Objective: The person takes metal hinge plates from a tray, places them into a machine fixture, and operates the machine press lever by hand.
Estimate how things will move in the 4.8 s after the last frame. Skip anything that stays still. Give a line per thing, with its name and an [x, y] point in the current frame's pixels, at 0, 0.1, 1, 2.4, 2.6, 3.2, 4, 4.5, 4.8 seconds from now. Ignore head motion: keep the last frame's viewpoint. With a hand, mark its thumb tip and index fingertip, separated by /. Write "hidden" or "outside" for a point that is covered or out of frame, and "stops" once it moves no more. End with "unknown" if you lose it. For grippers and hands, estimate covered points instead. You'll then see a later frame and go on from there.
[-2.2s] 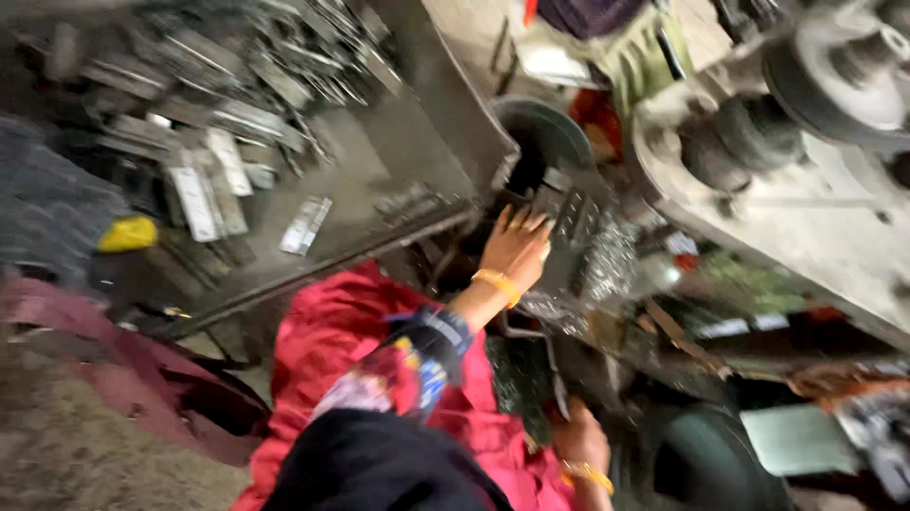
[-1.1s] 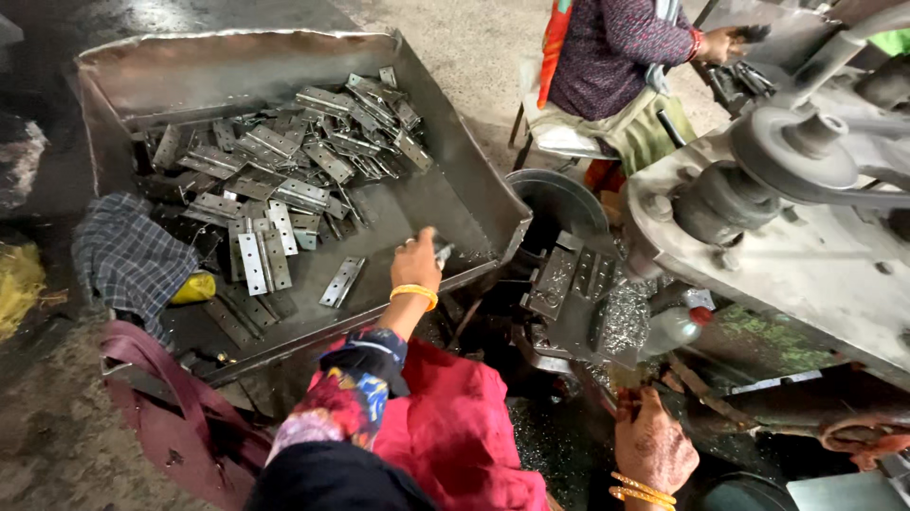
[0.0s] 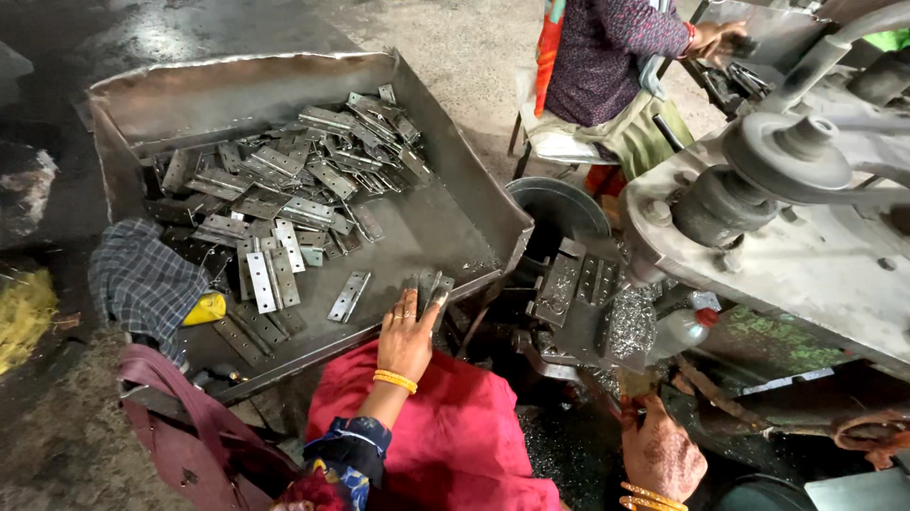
metal press lever handle: [607, 402] [605, 403] [599, 393] [590, 407] [594, 405] [590, 407] [567, 414] stops
dark steel hinge: [429, 292] [430, 292] [417, 284] [569, 308] [570, 309] [569, 309] [562, 293] [564, 282] [565, 277]
left hand: [424, 331]/[436, 298] [423, 330]/[435, 298] [417, 311]/[425, 274] [575, 338]/[567, 308] [581, 349]/[570, 311] [581, 339]/[569, 307] [569, 326]/[561, 298] [564, 308]/[563, 287] [563, 305]/[566, 283]
right hand: [626, 408]/[641, 405] [626, 407]/[640, 403] [618, 411]/[631, 407] [592, 429]/[608, 411] [592, 425]/[609, 408] [588, 424]/[606, 406] [579, 449]/[592, 444] stops

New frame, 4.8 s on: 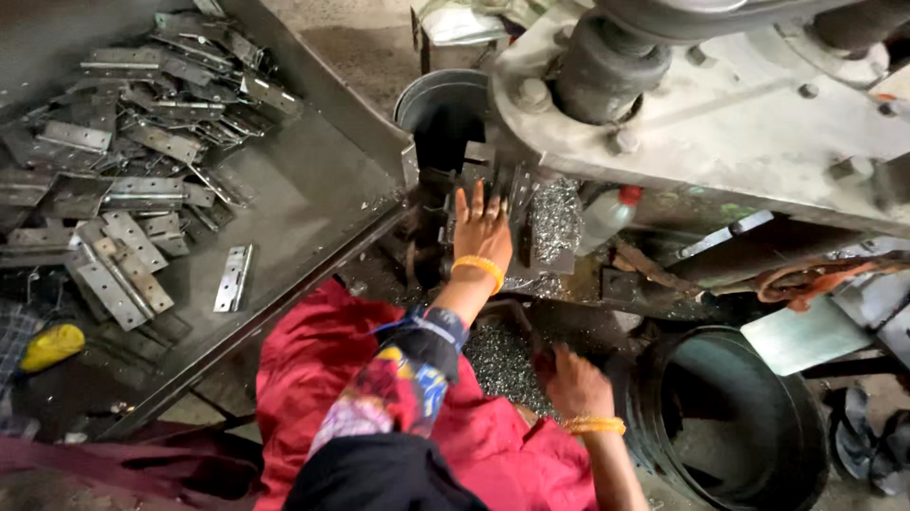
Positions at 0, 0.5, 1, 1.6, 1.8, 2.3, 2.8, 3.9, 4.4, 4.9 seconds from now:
metal press lever handle: [532, 338] [540, 343] [535, 318] [530, 311] [532, 304] [532, 309] [534, 309] [528, 331] [530, 342] [528, 349]
dark steel hinge: [496, 192] [499, 198] [517, 209] [499, 218] [495, 224] [500, 215] [496, 213] [491, 213] [496, 201] [497, 189]
left hand: [500, 224]/[501, 196] [512, 229]/[504, 201] [531, 240]/[529, 214] [520, 250]/[505, 216] [509, 258]/[503, 222] [520, 248]/[505, 215] [518, 249]/[501, 215] [501, 249]/[494, 225] [500, 234]/[497, 210] [502, 221]/[500, 195]
right hand: [541, 367]/[555, 360] [546, 354]/[566, 348] [546, 319]/[565, 309] [547, 321]/[565, 312] [548, 315]/[563, 304] [549, 319]/[568, 307] [546, 318]/[564, 305] [527, 358]/[555, 352] [534, 366]/[552, 360] [536, 362]/[550, 363]

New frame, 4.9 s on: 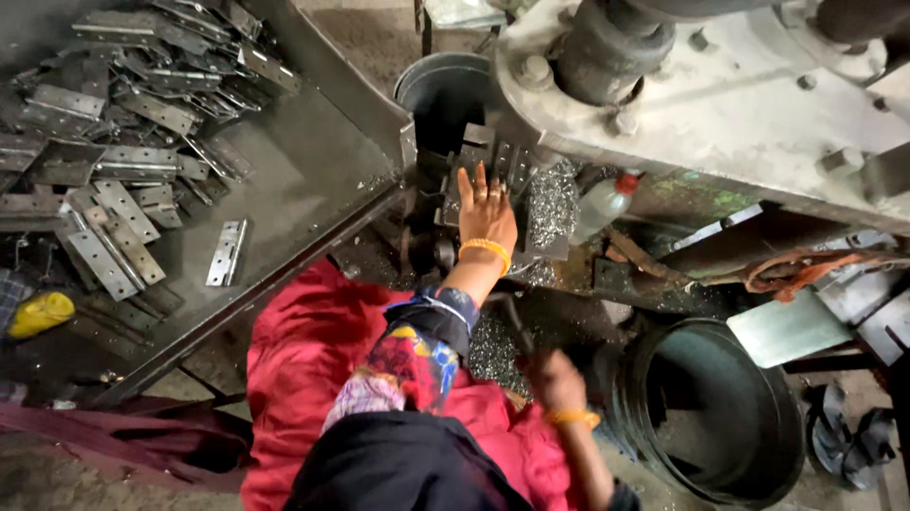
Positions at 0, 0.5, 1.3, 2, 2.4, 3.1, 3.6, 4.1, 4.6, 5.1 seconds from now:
metal press lever handle: [522, 338] [545, 316] [547, 301] [548, 306] [542, 306] [529, 301] [534, 312] [531, 323] [526, 319] [531, 315]
shiny steel hinge: [227, 253] [227, 253] [235, 240] [284, 236] [500, 217] [491, 212] [490, 200] [490, 206] [488, 195] [494, 193]
left hand: [503, 209]/[502, 183] [358, 223]/[359, 201] [242, 250]/[226, 241] [285, 240]/[291, 219] [508, 261]/[514, 238] [510, 247]/[499, 211] [510, 241]/[494, 203] [507, 235]/[497, 201] [503, 237]/[493, 205] [509, 228]/[497, 199]
right hand: [530, 351]/[543, 353] [551, 336]/[578, 326] [569, 289]/[585, 293] [569, 292]/[586, 293] [562, 301]/[577, 299] [535, 323]/[550, 295] [529, 331]/[547, 310] [532, 344]/[552, 341] [525, 342]/[546, 340] [529, 336]/[552, 332]

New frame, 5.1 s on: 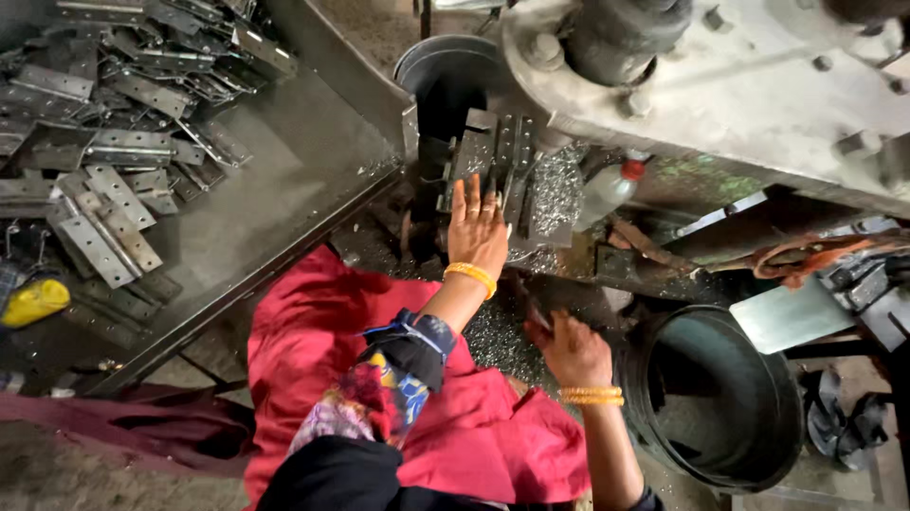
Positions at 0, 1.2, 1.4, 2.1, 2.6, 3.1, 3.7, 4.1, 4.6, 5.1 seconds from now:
metal press lever handle: [533, 312] [524, 332] [529, 311] [540, 295] [544, 299] [522, 314] [527, 341] [524, 338] [529, 318] [525, 332]
shiny steel hinge: [492, 189] [490, 176] [495, 161] [507, 244] [505, 222] [487, 189] [490, 197] [489, 186] [495, 165] [490, 168]
left hand: [508, 224]/[495, 194] [497, 205]/[495, 180] [502, 192]/[501, 166] [491, 270]/[498, 248] [517, 248]/[507, 232] [507, 224]/[487, 187] [497, 225]/[491, 194] [498, 211]/[491, 188] [499, 208]/[500, 180] [495, 201]/[494, 178]
right hand: [532, 334]/[555, 328] [519, 347]/[539, 352] [534, 335]/[556, 329] [540, 297]/[566, 286] [556, 309]/[578, 297] [534, 324]/[559, 314] [522, 354]/[536, 355] [516, 349]/[538, 358] [528, 340]/[552, 348] [515, 343]/[539, 353]

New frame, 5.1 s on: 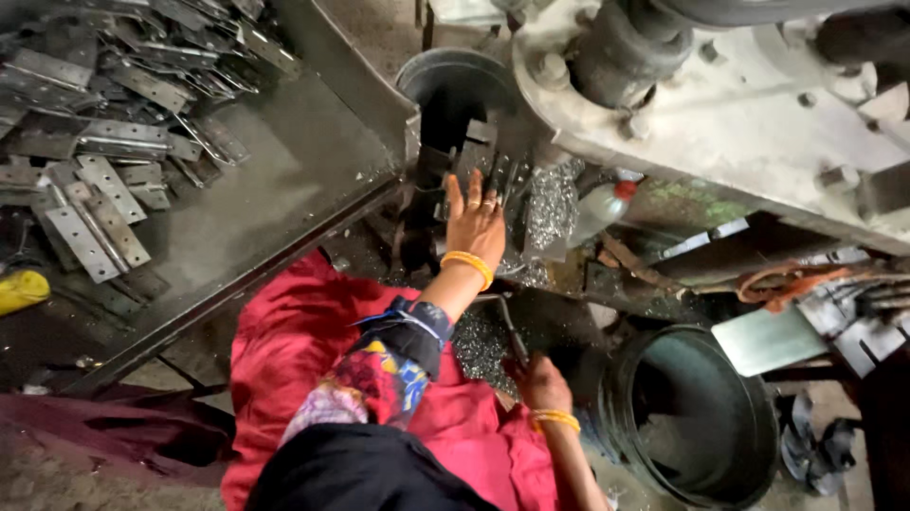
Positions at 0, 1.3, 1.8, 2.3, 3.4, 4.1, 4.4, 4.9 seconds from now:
metal press lever handle: [518, 345] [558, 302] [576, 304] [579, 311] [560, 316] stops
steel hinge with holes: [94, 237] [129, 220] [259, 205] stops
bright steel hinge: [111, 189] [163, 192] [154, 201] stops
dark steel hinge: hidden hidden [109, 309] [247, 223] [230, 242] stops
dark steel hinge: hidden hidden hidden hidden [307, 208] [510, 224] stops
left hand: [497, 214]/[497, 192] [217, 228]/[178, 212] [184, 277]/[98, 279] [257, 239]/[251, 218] [317, 213]/[315, 181] [523, 274]/[515, 237] [518, 260]/[509, 234] [512, 271]/[511, 238]
right hand: [507, 355]/[530, 367] [602, 291]/[601, 302] [614, 295]/[611, 298] [616, 305]/[616, 298] [584, 297]/[594, 311] [582, 319]/[596, 313] [578, 317]/[595, 314] [581, 329]/[592, 313]

